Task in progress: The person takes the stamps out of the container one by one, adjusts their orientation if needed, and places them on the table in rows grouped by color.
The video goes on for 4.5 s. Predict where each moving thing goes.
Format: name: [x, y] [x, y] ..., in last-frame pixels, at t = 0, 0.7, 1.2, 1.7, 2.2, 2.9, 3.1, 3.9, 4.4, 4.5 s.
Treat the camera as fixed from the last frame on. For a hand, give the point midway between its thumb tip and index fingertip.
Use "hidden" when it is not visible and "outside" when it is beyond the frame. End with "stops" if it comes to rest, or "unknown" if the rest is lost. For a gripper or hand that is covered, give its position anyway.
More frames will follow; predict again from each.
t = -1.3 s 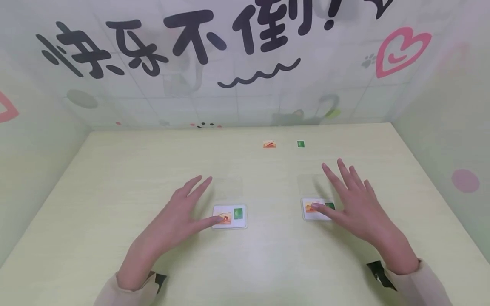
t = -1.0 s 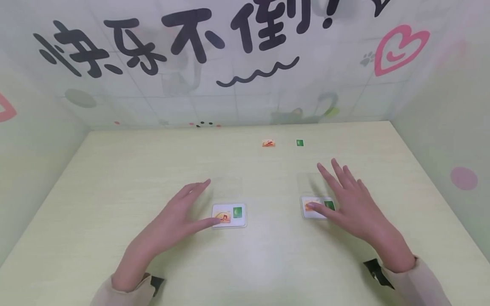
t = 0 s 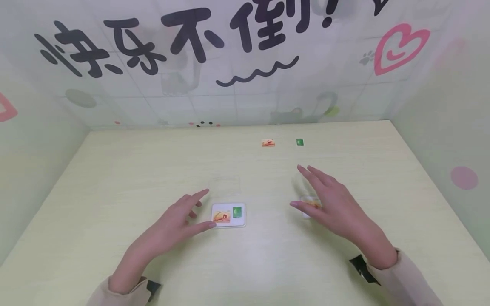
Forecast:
left hand: [206, 206] [206, 209] [207, 208] [207, 213] [209, 213] stops
right hand: [289, 185] [271, 190] [256, 196] [243, 203] [233, 213] [228, 214] [227, 214] [221, 216] stops

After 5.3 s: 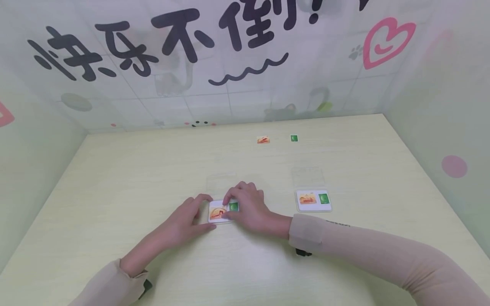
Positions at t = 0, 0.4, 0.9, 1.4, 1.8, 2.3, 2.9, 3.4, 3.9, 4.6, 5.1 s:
orange stamp: [218, 212] [218, 213] [217, 214] [220, 207] [222, 205] [224, 202] [228, 198] [228, 196] [229, 195] [230, 186] [230, 182]
right hand: [217, 211] [216, 211] [216, 211] [217, 206] [218, 202] [221, 199] [224, 196] [225, 194] [225, 190] [227, 182] [228, 179]

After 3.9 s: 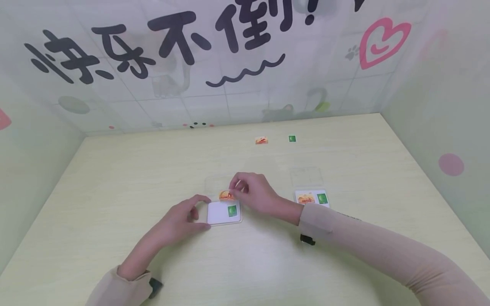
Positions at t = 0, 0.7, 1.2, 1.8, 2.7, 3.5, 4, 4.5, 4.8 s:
orange stamp: [227, 196] [228, 187] [229, 183] [231, 181] [234, 174] [235, 168] [237, 163] [237, 155] [240, 152]
right hand: [224, 191] [225, 183] [226, 180] [227, 178] [231, 171] [233, 163] [233, 159] [234, 152] [237, 148]

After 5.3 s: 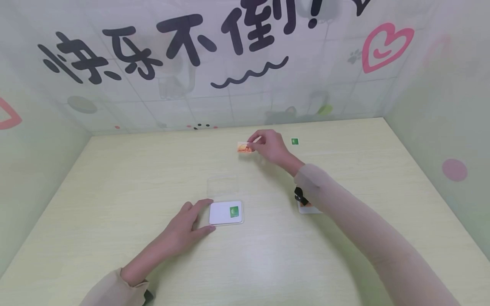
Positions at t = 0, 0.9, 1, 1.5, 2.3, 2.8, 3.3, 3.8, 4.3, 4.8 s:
right hand: [241, 145] [243, 141] [243, 141] [245, 140] [245, 139] stops

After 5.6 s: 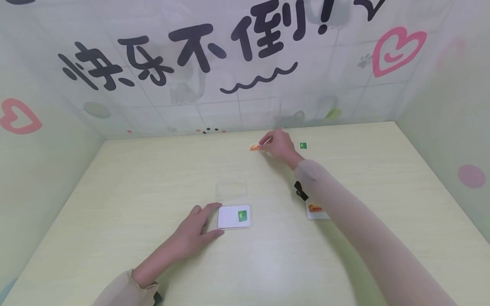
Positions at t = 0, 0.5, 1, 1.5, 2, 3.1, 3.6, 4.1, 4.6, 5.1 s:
right hand: [253, 146] [248, 152] [247, 158] [245, 164] [241, 177] [242, 197] [242, 205] [240, 213] stops

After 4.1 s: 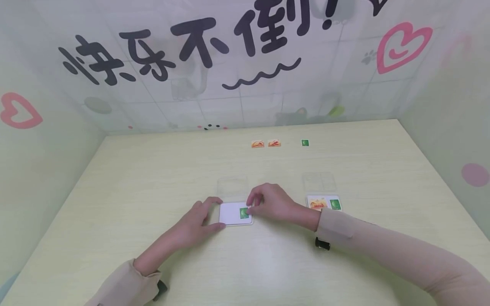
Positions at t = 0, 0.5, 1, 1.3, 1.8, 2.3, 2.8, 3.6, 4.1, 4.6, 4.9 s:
right hand: [242, 210] [242, 210] [241, 211] [241, 210] [241, 211] [241, 211] [242, 209] [241, 206] [240, 204] [240, 201] [241, 200]

